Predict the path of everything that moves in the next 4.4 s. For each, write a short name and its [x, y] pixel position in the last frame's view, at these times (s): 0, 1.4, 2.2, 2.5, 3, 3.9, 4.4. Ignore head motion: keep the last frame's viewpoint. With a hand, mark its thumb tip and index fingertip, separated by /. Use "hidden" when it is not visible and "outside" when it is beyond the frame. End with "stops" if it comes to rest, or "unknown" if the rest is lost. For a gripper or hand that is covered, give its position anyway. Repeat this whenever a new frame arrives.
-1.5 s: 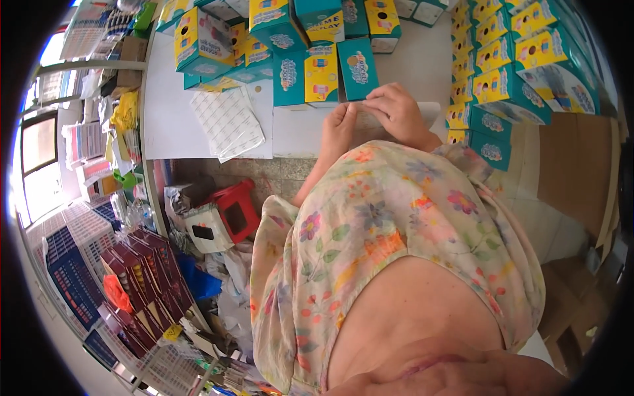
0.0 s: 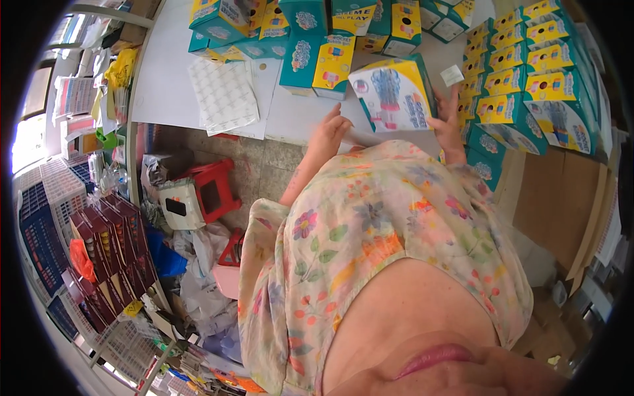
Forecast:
teal and yellow bubble gun box: [393, 94] [398, 107] [318, 61] [318, 61] [318, 61] [329, 68] [467, 141]
curled white label sheet: [371, 145] hidden hidden hidden hidden [337, 130] [398, 154]
small white sticker: [452, 75] [439, 41] [365, 44] [348, 78] [348, 79] [358, 97] hidden
left hand: [347, 123]/[349, 122] [334, 121]/[341, 129] [303, 112]/[304, 112] [357, 137]/[352, 133] [359, 127]/[353, 124] [285, 98]/[285, 89] [378, 119]/[379, 129]
right hand: [428, 118]/[452, 84] [439, 72]/[420, 57] [371, 61]/[375, 44] [348, 70]/[352, 67] [348, 71]/[353, 69] [356, 82]/[369, 45] [478, 176]/[493, 143]

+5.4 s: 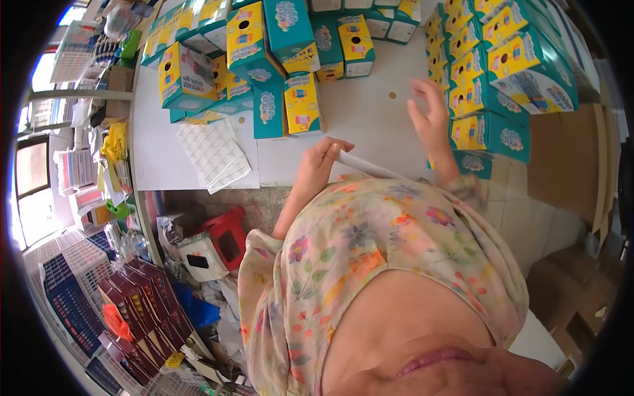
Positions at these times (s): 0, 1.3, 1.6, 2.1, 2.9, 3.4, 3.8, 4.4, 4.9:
teal and yellow bubble gun box: hidden [410, 26] [396, 80] [383, 122] [283, 113] stops
curled white label sheet: [371, 168] [350, 163] [357, 165] [350, 173] [329, 163] [342, 145] [349, 149] [343, 154] [339, 155]
left hand: [339, 145]/[347, 148] [307, 151]/[319, 152] [317, 148]/[329, 150] [316, 157]/[324, 162] [277, 158]/[285, 157] [305, 136]/[303, 122] [336, 162]/[331, 141] [323, 161]/[321, 153] [327, 159]/[320, 147]
right hand: [411, 102]/[413, 84] [402, 36]/[429, 37] [413, 94]/[414, 95] [433, 155]/[413, 144] [375, 93]/[366, 86] [357, 124]/[346, 115] [361, 146]/[350, 128] [363, 158]/[355, 144] [357, 151]/[358, 141]

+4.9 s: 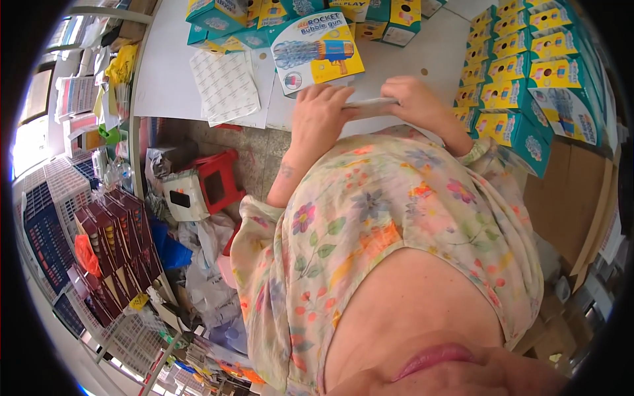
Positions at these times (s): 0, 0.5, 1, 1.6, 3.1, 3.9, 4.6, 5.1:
teal and yellow bubble gun box: [316, 52] [316, 52] [316, 52] [316, 52] [316, 45] [418, 125] [435, 104] [560, 133]
curled white label sheet: [367, 107] [362, 114] [358, 114] [353, 118] [327, 89] [368, 141] [363, 135] [375, 135]
left hand: [353, 106]/[351, 92] [359, 107]/[356, 105] [344, 104]/[344, 104] [346, 114]/[347, 108] [306, 84]/[305, 83] [366, 123]/[365, 126] [357, 116]/[359, 118] [374, 115]/[371, 120]
right hand: [384, 109]/[388, 100] [379, 104]/[379, 98] [377, 92]/[376, 83] [357, 56]/[361, 55] [349, 55]/[351, 37] [421, 141]/[438, 108] [444, 135]/[462, 96] [573, 178]/[593, 144]

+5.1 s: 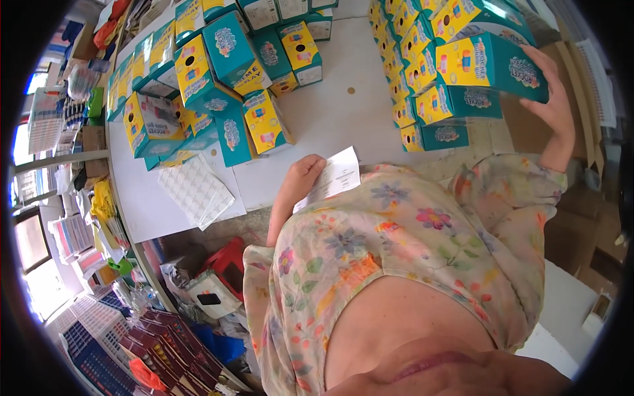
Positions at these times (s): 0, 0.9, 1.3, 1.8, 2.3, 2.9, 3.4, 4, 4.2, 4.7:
teal and yellow bubble gun box: [300, 52] [304, 51] [315, 59] [318, 112] [322, 109] [254, 131] [236, 139] stops
curled white label sheet: [333, 177] [314, 188] [309, 188] [319, 176] [341, 149] [247, 165] [286, 161] [288, 177] [309, 171] [313, 172]
small white sticker: hidden hidden hidden hidden hidden hidden hidden [279, 161] [272, 142] [273, 144]
left hand: [322, 161]/[323, 166] [302, 181]/[304, 183] [291, 184]/[296, 187] [303, 164]/[305, 165] [325, 139]/[329, 145] [223, 172]/[229, 169] [270, 161]/[268, 163] [266, 173]/[268, 174] [284, 176]/[283, 173] [295, 176]/[292, 170]
right hand: [527, 100]/[526, 51] [309, 72]/[297, 50] [319, 75]/[321, 52] [337, 105]/[337, 89] [346, 105]/[344, 111] [287, 115]/[287, 100] [292, 139]/[276, 134] [289, 154]/[285, 153] [277, 133]/[273, 128] [277, 137]/[274, 133]

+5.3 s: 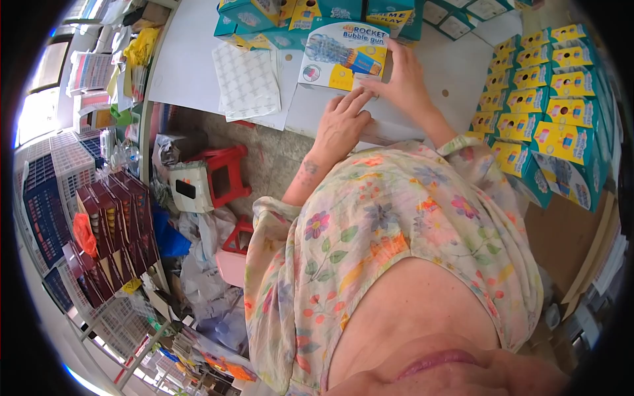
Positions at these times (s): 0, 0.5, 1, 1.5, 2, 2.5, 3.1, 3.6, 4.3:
teal and yellow bubble gun box: [344, 56] [360, 54] [436, 120] [434, 111] [484, 186] [503, 199] [512, 197] stops
teal and yellow bubble gun box: [390, 14] [390, 14] [390, 14] [390, 14] [390, 14] [390, 14] [390, 14] [390, 14] [432, 1]
curled white label sheet: [384, 132] [359, 97] [400, 148] [396, 140] [339, 102] [392, 122] [405, 138] [342, 117] [333, 114]
left hand: [365, 122]/[364, 120] [324, 91]/[326, 91] [379, 126]/[378, 129] [366, 120]/[369, 124] [359, 93]/[356, 97] [387, 106]/[389, 114] [394, 108]/[392, 114] [314, 101]/[310, 102] [306, 100]/[304, 100]
right hand: [369, 77]/[383, 42] [379, 77]/[388, 56] [448, 138]/[470, 105] [439, 128]/[430, 100] [495, 225]/[521, 188] [506, 219]/[529, 198] [509, 218]/[541, 203] [406, 59]/[421, 40] [432, 24]/[454, 20]

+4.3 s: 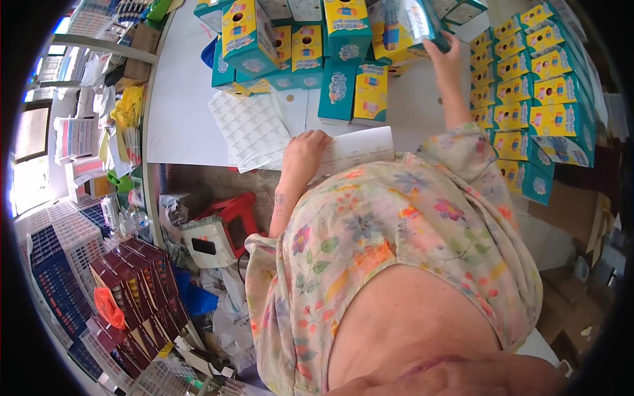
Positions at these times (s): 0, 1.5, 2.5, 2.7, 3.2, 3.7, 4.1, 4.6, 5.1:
teal and yellow bubble gun box: [420, 22] [375, 90] [375, 90] [375, 90] [375, 90] [374, 92] [376, 92] [441, 119] [562, 186]
curled white label sheet: [355, 148] [378, 131] [384, 134] hidden hidden hidden [392, 138] [423, 170] [449, 188]
small white sticker: hidden hidden [394, 108] [399, 110] [400, 119] [400, 115] [402, 118] hidden hidden
left hand: [326, 140]/[323, 141] [352, 120]/[347, 121] [364, 127]/[359, 125] [386, 151]/[383, 145] [391, 158]/[388, 150] [389, 155]/[383, 149] [362, 129]/[360, 125] [383, 144]/[384, 144] [417, 156]/[417, 157]
right hand: [422, 43]/[438, 34] [403, 82]/[399, 68] [404, 107]/[403, 104] [406, 101]/[408, 101] [405, 112]/[408, 113] [399, 118]/[403, 107] [398, 94]/[397, 80] [456, 153]/[474, 107] [567, 225]/[583, 204]

